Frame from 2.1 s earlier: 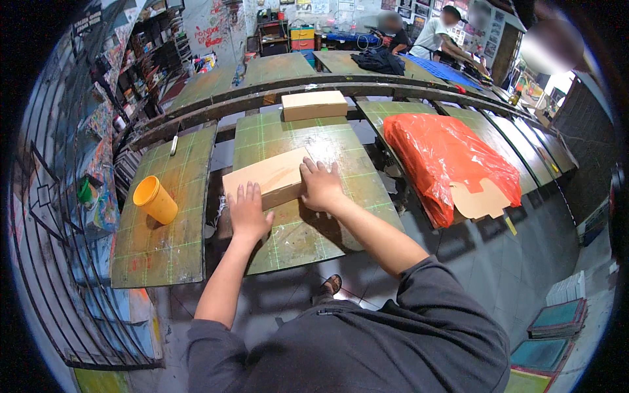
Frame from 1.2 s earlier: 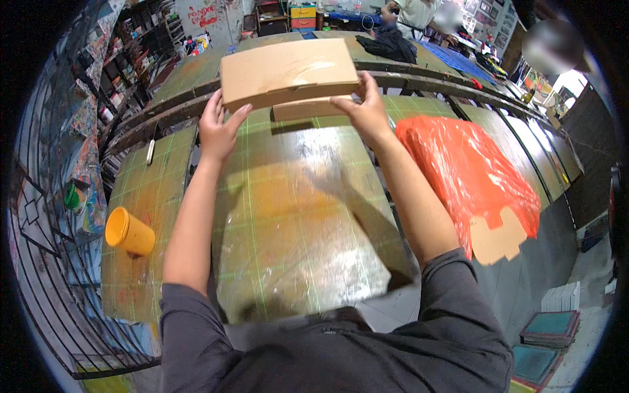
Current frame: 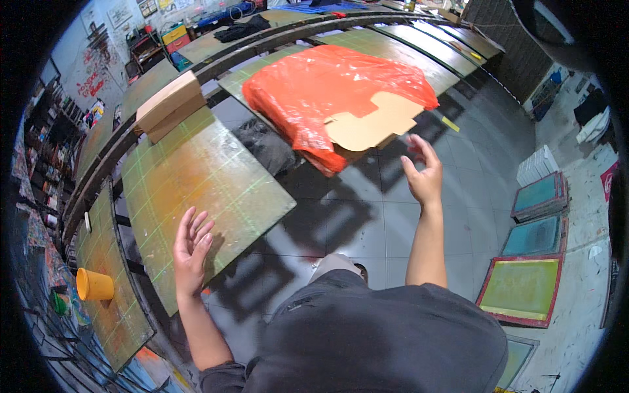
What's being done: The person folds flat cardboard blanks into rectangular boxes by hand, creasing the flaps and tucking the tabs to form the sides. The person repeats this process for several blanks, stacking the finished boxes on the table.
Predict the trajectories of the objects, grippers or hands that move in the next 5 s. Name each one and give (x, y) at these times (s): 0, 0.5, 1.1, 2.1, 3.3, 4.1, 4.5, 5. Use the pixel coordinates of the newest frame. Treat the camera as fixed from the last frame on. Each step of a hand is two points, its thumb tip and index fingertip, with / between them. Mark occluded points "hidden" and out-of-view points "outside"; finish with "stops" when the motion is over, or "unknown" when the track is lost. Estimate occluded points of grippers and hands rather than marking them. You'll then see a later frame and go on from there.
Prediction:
stained cardboard box blank: (374, 123) (371, 122) (404, 155) (384, 146) (154, 245) (157, 260) (154, 260) (162, 266)
left hand: (207, 235)/(193, 209) (320, 201)/(308, 187) (296, 209)/(348, 179) (347, 223)/(330, 199) (154, 342)/(148, 311) (168, 317)/(160, 315) (155, 318)/(141, 334) (163, 316)/(137, 322)
right hand: (403, 160)/(411, 136) (412, 135)/(401, 124) (444, 192)/(443, 188) (479, 142)/(479, 121) (189, 180)/(189, 169) (223, 207)/(193, 187) (217, 227)/(207, 221) (217, 225)/(203, 209)

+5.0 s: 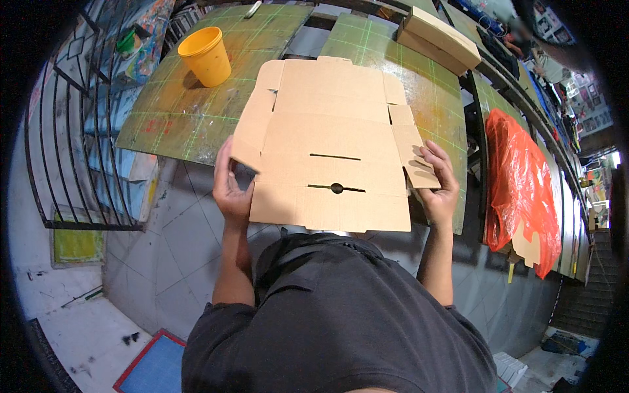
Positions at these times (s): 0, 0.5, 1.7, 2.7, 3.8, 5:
stained cardboard box blank: (332, 138) (339, 137) (339, 114) (335, 112) (342, 113) (475, 286)
left hand: (263, 171)/(226, 142) (290, 183)/(285, 143) (305, 160)/(293, 133) (305, 157)/(306, 141) (311, 114)/(301, 101) (443, 263)/(443, 201)
right hand: (414, 177)/(423, 156) (410, 172)/(416, 156) (393, 165)/(402, 144) (382, 164)/(394, 131) (389, 137)/(397, 115) (520, 292)/(524, 254)

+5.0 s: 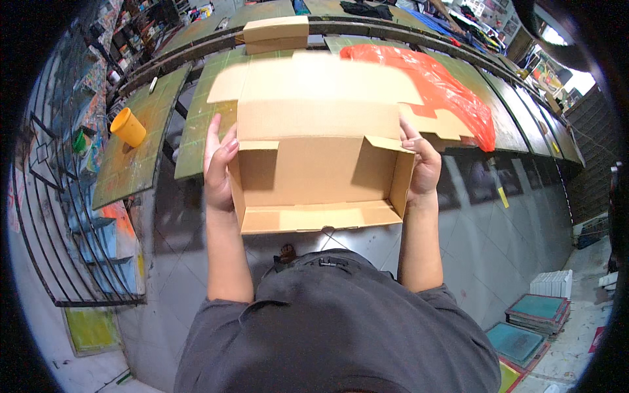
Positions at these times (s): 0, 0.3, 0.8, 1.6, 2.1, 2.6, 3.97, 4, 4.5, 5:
stained cardboard box blank: (319, 157) (362, 220) (365, 201) (348, 290) (342, 294) (355, 289) stops
left hand: (226, 141)/(229, 114) (242, 168)/(290, 162) (270, 183)/(281, 159) (267, 272)/(286, 260) (303, 308)/(294, 275) (321, 297)/(298, 249) (334, 285)/(320, 246) (334, 285)/(320, 245) (335, 283)/(321, 244) (319, 285)/(310, 250)
right hand: (410, 142)/(388, 112) (486, 182)/(431, 158) (453, 183)/(444, 165) (418, 251)/(396, 250) (385, 292)/(376, 278) (383, 280)/(385, 261) (370, 274)/(372, 266) (370, 273)/(372, 265) (368, 271)/(372, 265) (389, 264)/(390, 249)

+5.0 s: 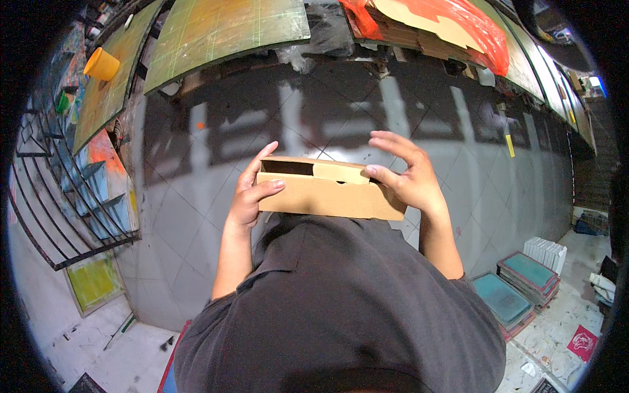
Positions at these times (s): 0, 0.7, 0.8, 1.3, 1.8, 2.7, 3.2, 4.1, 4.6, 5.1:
stained cardboard box blank: (331, 189) (337, 190) (338, 190) (336, 192) (339, 195) (334, 200) (325, 119) (364, 49) (318, 52) outside
left hand: (283, 185)/(278, 147) (311, 157)/(309, 156) (310, 157)/(308, 156) (309, 173)/(302, 169) (314, 196)/(311, 179) (311, 199)/(313, 192) (262, 136)/(269, 104) (303, 171)/(229, 69) (317, 163)/(306, 132) (204, 70)/(145, 34)
right hand: (369, 164)/(371, 147) (369, 173)/(367, 165) (370, 172)/(368, 164) (365, 174)/(364, 167) (365, 195)/(363, 178) (362, 215)/(358, 190) (365, 170)/(362, 134) (347, 166)/(365, 46) (372, 139)/(370, 33) outside

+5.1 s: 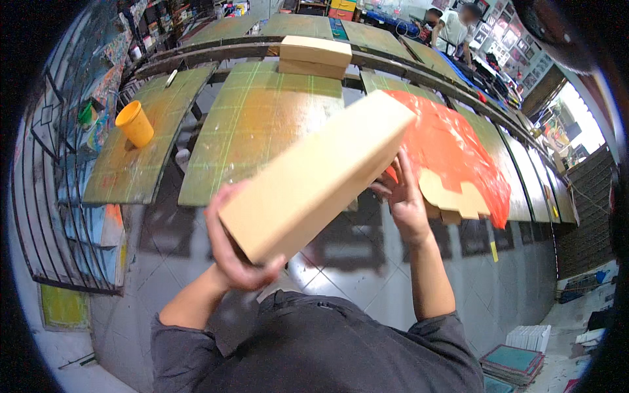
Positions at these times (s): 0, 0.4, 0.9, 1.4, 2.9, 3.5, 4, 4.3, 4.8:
stained cardboard box blank: (314, 179) (312, 27) (321, 42) (313, 34) stops
flat cardboard box blank: (454, 196) (454, 196) (454, 196) (454, 196) (454, 196) (457, 194) (472, 216) (466, 211) (473, 252)
left hand: (281, 256)/(220, 184) (269, 13)/(270, 17) (290, 25)/(288, 33) (329, 79)/(325, 56) (446, 217)/(451, 191) (443, 205)/(449, 200) (469, 232)/(470, 230) (453, 231)/(456, 228) (478, 301)/(483, 302)
right hand: (392, 204)/(397, 149) (344, 53)/(363, 43) (344, 50)/(353, 47) (365, 101)/(369, 88) (485, 268)/(482, 263) (503, 292)/(501, 288) (507, 256)/(504, 246) (483, 207)/(486, 201) (497, 244)/(491, 232)

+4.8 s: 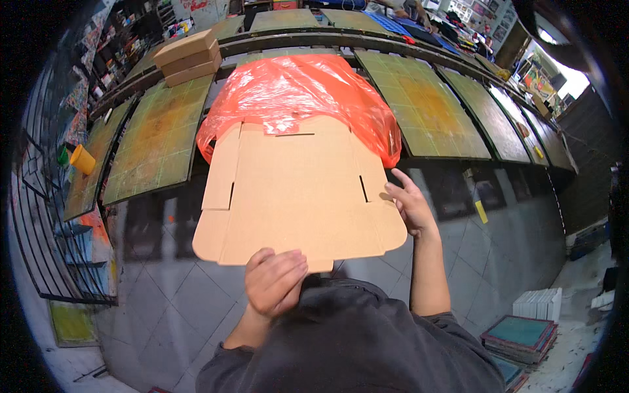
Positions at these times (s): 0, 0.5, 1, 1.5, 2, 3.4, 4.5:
flat cardboard box blank: (297, 196) (402, 299) (452, 260) (522, 195) (532, 133) (509, 147) (511, 143)
left hand: (301, 267)/(304, 267) (347, 385)/(345, 380) (443, 222)/(442, 216) (501, 132)/(499, 125) (514, 148)/(516, 154) (486, 161)/(483, 151) (490, 147)/(491, 142)
right hand: (386, 186)/(390, 174) (436, 266)/(425, 252) (462, 268)/(445, 260) (546, 238)/(545, 233) (523, 161)/(525, 162) (522, 174)/(521, 168) (521, 170)/(528, 161)

